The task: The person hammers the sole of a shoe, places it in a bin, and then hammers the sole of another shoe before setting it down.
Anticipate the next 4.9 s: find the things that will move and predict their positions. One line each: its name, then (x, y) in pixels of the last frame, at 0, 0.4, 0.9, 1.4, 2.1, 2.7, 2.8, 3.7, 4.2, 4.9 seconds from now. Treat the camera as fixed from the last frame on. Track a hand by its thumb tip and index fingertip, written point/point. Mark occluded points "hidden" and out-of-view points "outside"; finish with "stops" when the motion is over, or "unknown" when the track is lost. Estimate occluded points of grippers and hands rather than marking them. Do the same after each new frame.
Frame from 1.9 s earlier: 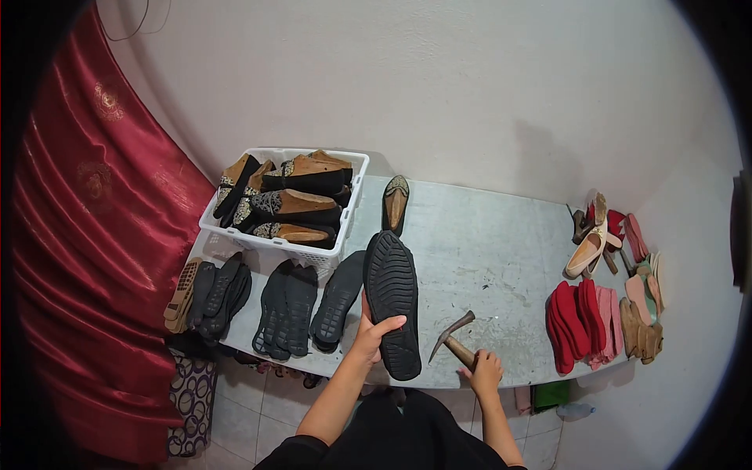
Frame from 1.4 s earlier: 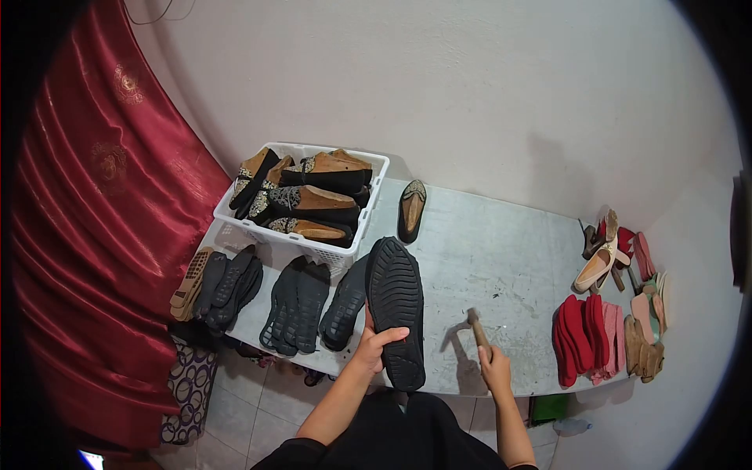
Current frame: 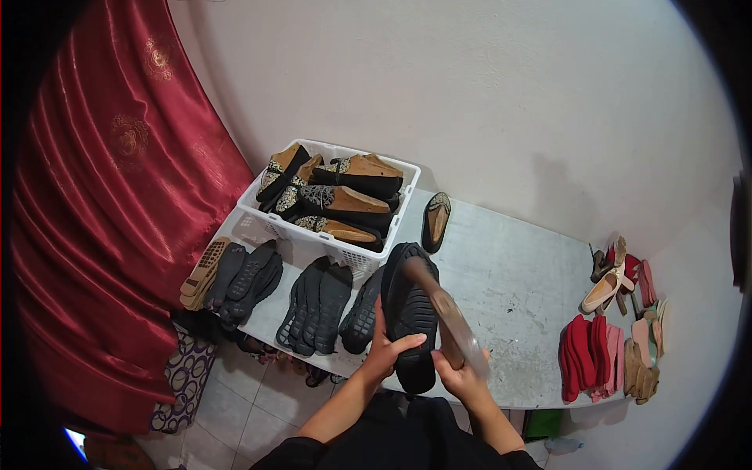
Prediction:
hammer with wooden handle: (450, 323) (451, 322) (456, 307) (474, 324) (466, 332) (449, 344) (451, 347) (471, 329) (471, 339) (424, 349)
left hand: (422, 336)/(390, 292) (421, 333)/(390, 290) (427, 338)/(394, 294) (430, 336)/(399, 291) (432, 335)/(397, 290) (426, 335)/(392, 292) (427, 336)/(391, 291) (429, 336)/(393, 290) (428, 342)/(391, 298) (415, 337)/(380, 304)
right hand: (431, 354)/(446, 342) (432, 354)/(444, 341) (439, 345)/(450, 326) (452, 355)/(465, 344) (439, 360)/(452, 346) (443, 364)/(448, 356) (444, 366)/(449, 357) (463, 362)/(470, 350) (447, 369)/(453, 355) (434, 380)/(439, 370)

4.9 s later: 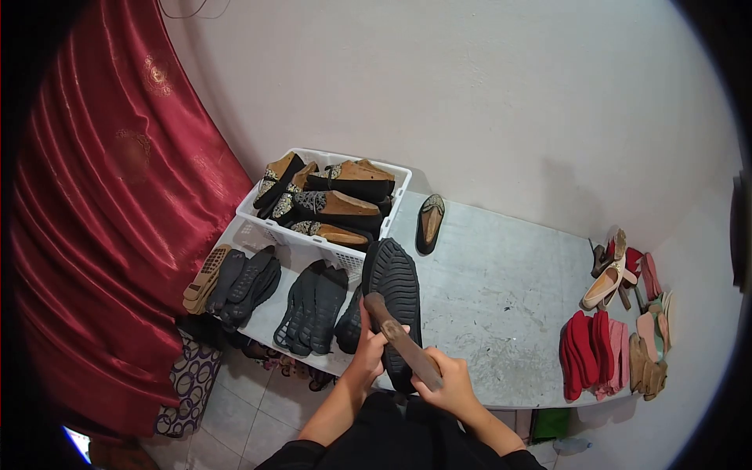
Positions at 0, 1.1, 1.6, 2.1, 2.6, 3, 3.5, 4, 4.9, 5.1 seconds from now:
hammer with wooden handle: (403, 342) (447, 333) (417, 340) (444, 333) (461, 337) (442, 334) (413, 348) (445, 344) (421, 346) (442, 343)
left hand: (401, 333)/(369, 302) (400, 329)/(368, 288) (400, 327)/(363, 291) (402, 325)/(369, 288) (405, 325)/(373, 287) (403, 325)/(369, 286) (404, 327)/(363, 290) (400, 323)/(366, 285) stops
right hand: (416, 374)/(421, 364) (438, 368)/(442, 357) (422, 373)/(425, 359) (437, 364)/(441, 351) (442, 366)/(447, 356) (440, 364)/(446, 355) (426, 378)/(430, 373) (440, 373)/(445, 367) (438, 379)/(441, 372) (439, 376)/(443, 365)

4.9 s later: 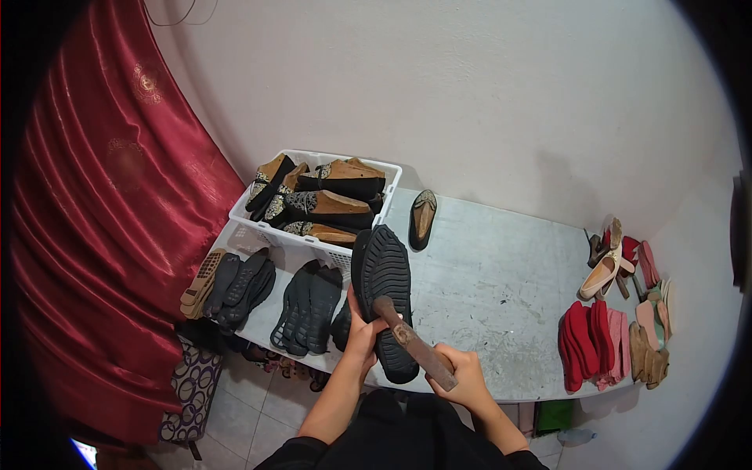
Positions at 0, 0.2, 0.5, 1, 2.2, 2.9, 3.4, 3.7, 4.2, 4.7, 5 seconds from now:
black shoe with ribbed sole: (387, 294) (378, 298) (377, 300) (375, 298) (368, 286) (363, 283) (354, 284) (353, 286) (345, 284) stops
hammer with wooden handle: (414, 342) (434, 338) (432, 341) (438, 347) (415, 363) (444, 364) (434, 360) (426, 367) (415, 364) (428, 355) (418, 369)
left hand: (397, 321)/(354, 284) (393, 320)/(357, 282) (388, 320)/(358, 282) (375, 304)/(355, 281) (376, 297)/(345, 271) (369, 289)/(345, 269) (358, 288)/(331, 270) (358, 292)/(327, 273) (351, 293)/(321, 273) (351, 294)/(321, 273) unknown
right hand: (432, 374)/(434, 368) (433, 371)/(437, 361) (439, 372)/(442, 362) (442, 374)/(444, 364) (434, 392)/(437, 381) (440, 389)/(442, 380) (435, 386)/(440, 377) (435, 391)/(439, 385) (434, 395)/(434, 385) (438, 387)/(439, 376) (439, 396)/(439, 385)

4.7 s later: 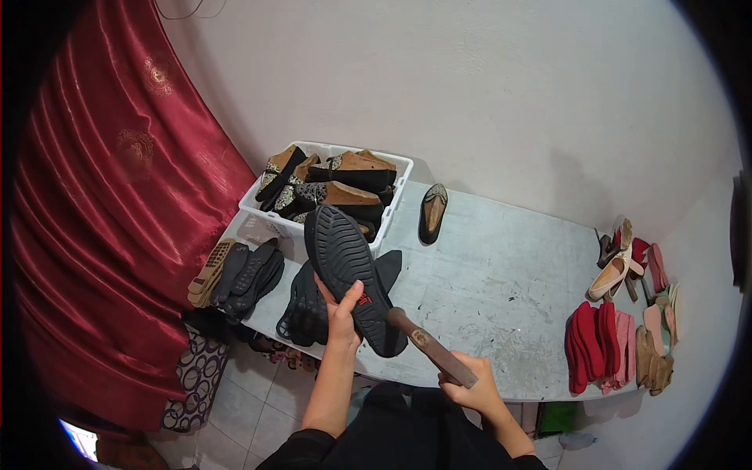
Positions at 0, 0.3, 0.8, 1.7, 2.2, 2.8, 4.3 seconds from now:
black shoe with ribbed sole: (353, 276) (349, 275) (344, 273) (336, 276) (352, 285) (387, 297) (398, 296)
hammer with wooden handle: (432, 349) (422, 362) (421, 364) (431, 369) (435, 354) (453, 327) (469, 311)
right hand: (441, 382)/(443, 371) (441, 391)/(443, 380) (440, 393)/(441, 385) (444, 399)/(445, 388) (443, 386)/(446, 378) (453, 361)/(460, 357) (445, 349)/(463, 328)

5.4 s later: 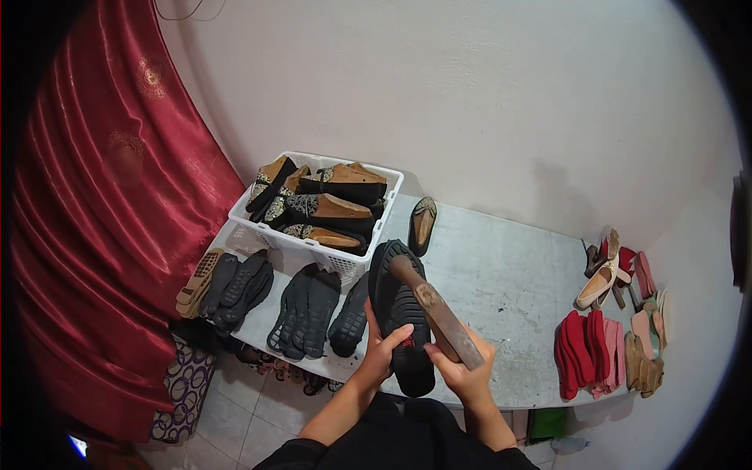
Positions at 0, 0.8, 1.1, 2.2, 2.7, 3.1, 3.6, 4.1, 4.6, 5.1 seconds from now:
black shoe with ribbed sole: (402, 314) (396, 300) (398, 307) (387, 309) (384, 305) (379, 300) (371, 297) (358, 290) stops
hammer with wooden handle: (436, 311) (421, 352) (440, 339) (442, 329) (438, 341) (446, 345) (419, 361) (416, 375) (424, 386) (427, 375)
left hand: (409, 327)/(381, 294) (400, 319)/(363, 289) (404, 325)/(369, 293) (393, 323)/(364, 295) (384, 313)/(360, 290) (378, 305)/(352, 283) (376, 302)/(344, 280) (362, 299)/(335, 279) (352, 297)/(339, 282) (358, 299)/(341, 281)
right hand: (427, 345)/(442, 317) (427, 380)/(435, 349) (432, 373)/(444, 337) (435, 367)/(448, 335) (437, 373)/(448, 343) (440, 378)/(449, 348) (428, 389)/(433, 361) (434, 400)/(434, 373) (445, 408)/(441, 378) (445, 399)/(443, 368)

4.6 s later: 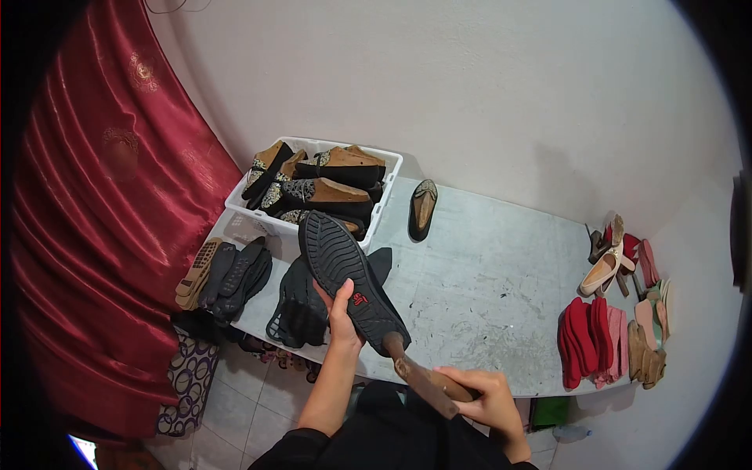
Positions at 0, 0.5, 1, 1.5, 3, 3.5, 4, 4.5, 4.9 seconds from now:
black shoe with ribbed sole: (349, 277) (354, 278) (383, 291) (393, 299) (410, 313) (398, 307) (393, 301) (392, 304) (402, 304)
hammer with wooden handle: (423, 378) (426, 366) (440, 343) (464, 332) (444, 307) (425, 328) (412, 337) (428, 325) (454, 287)
left hand: (348, 284)/(335, 269) (355, 287)/(337, 268) (385, 301)/(357, 277) (399, 313)/(366, 279) (412, 323)/(385, 288) (399, 317)/(373, 288) (391, 313)/(361, 285) (394, 312)/(366, 285) (403, 316)/(378, 279)
right hand: (445, 401)/(441, 371) (445, 392)/(443, 360) (448, 375)/(455, 345) (454, 366)/(465, 333) (437, 342)/(451, 308) (423, 361)/(436, 330) (416, 366)/(426, 336) (423, 360)/(440, 324) (434, 335)/(457, 292)

